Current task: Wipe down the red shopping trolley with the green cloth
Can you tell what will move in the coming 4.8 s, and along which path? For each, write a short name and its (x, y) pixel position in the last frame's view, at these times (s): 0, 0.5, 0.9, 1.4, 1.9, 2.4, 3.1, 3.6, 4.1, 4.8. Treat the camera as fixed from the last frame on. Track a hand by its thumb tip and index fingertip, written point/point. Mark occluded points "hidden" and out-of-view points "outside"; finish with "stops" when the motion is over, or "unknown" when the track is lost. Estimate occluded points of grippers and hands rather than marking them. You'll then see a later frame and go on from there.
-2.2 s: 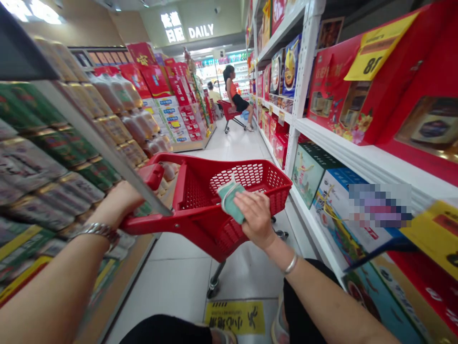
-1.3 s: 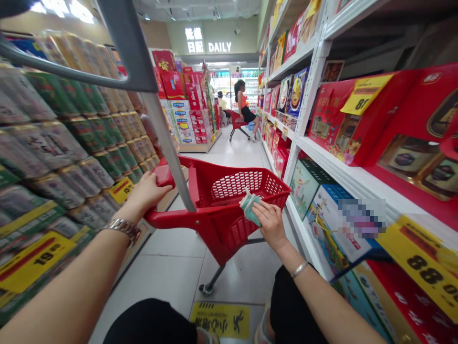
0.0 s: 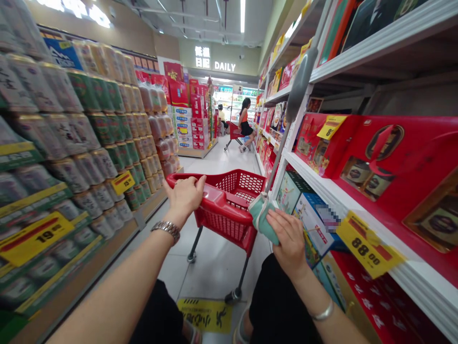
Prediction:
red shopping trolley: (225, 205) (225, 206) (220, 209) (213, 211) (213, 209) (214, 207) (216, 215) (221, 215) (224, 208) (222, 215)
green cloth: (264, 217) (239, 217) (206, 214) (260, 194) (288, 184) (187, 226) (260, 208) (291, 199) (193, 224) (240, 210)
left hand: (205, 177)/(200, 186) (190, 186)/(191, 202) (183, 196)/(183, 211) (184, 202)/(184, 214) (184, 202)/(186, 218) (172, 198)/(182, 217) (179, 201)/(186, 217) (179, 201)/(184, 217) (177, 201)/(183, 214) (181, 201)/(185, 217)
right hand: (279, 229)/(265, 215) (253, 231)/(235, 218) (214, 225)/(207, 221) (275, 202)/(261, 193) (295, 193)/(286, 182) (196, 238)/(189, 234) (276, 216)/(259, 211) (299, 208)/(289, 196) (203, 235)/(194, 229) (251, 219)/(239, 213)

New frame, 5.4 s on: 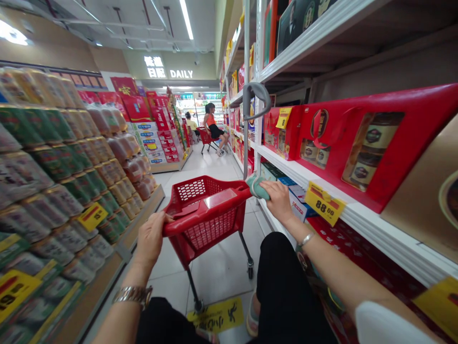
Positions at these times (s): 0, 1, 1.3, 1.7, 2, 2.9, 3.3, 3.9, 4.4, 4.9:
red shopping trolley: (209, 215) (213, 206) (210, 210) (207, 216) stops
green cloth: (258, 187) (174, 230) (181, 224) (216, 204) (231, 197) (270, 196) (194, 222) (194, 216) (227, 199) (249, 188)
right hand: (269, 194)/(258, 186) (181, 238)/(173, 233) (185, 232)/(179, 228) (221, 214)/(212, 207) (241, 205)/(230, 197) (270, 201)/(271, 193) (203, 232)/(194, 223) (201, 224)/(193, 219) (238, 206)/(226, 198) (260, 196)/(249, 186)

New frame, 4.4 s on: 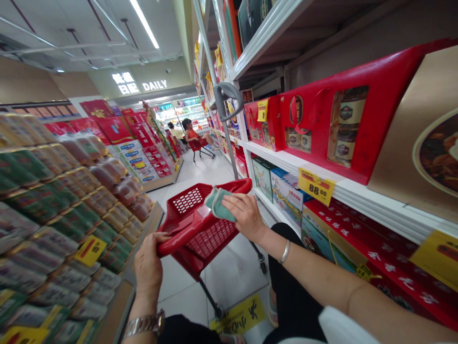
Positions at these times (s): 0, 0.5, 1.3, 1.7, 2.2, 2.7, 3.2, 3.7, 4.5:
red shopping trolley: (205, 225) (206, 223) (208, 215) (199, 227) (178, 231) (182, 236) (199, 228) (209, 224) hidden
green cloth: (220, 204) (242, 187) (266, 195) (265, 209) (255, 227) (232, 223) (174, 235) (174, 238) (235, 212)
left hand: (152, 237)/(163, 245) (153, 236)/(166, 244) (201, 219)/(192, 216) (160, 236)/(165, 234) (207, 216)/(199, 227) (166, 248)/(164, 267) (128, 253)/(128, 241) (142, 226)/(130, 229) unknown
right hand: (233, 208)/(219, 203) (254, 193)/(241, 186) (264, 200)/(266, 193) (266, 213)/(263, 204) (257, 231)/(253, 222) (237, 225)/(230, 216) (192, 236)/(172, 232) (189, 236)/(175, 233) (247, 216)/(235, 210)

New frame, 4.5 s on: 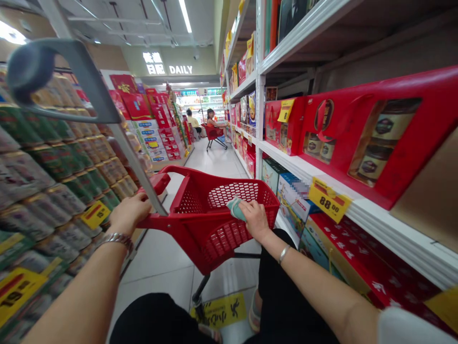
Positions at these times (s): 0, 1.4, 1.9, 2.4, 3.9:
green cloth: (237, 208) (221, 206) (173, 214) (207, 215) (189, 220)
right hand: (248, 214)/(238, 206) (230, 210)/(222, 200) (181, 224)/(175, 206) (218, 220)/(205, 210) (202, 226)/(188, 216)

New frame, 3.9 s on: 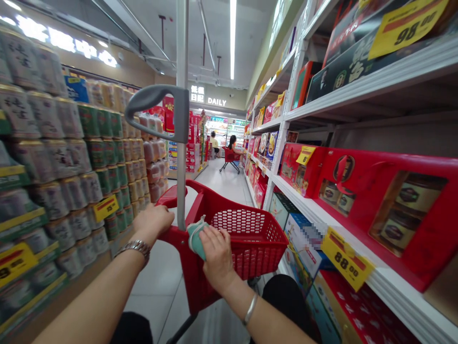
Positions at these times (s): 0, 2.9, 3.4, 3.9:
red shopping trolley: (223, 239) hidden hidden (202, 218)
green cloth: (198, 238) (205, 209) (225, 220) (253, 220)
right hand: (208, 249)/(198, 233) (209, 216)/(204, 210) (225, 225)/(222, 222) (259, 228)/(252, 219)

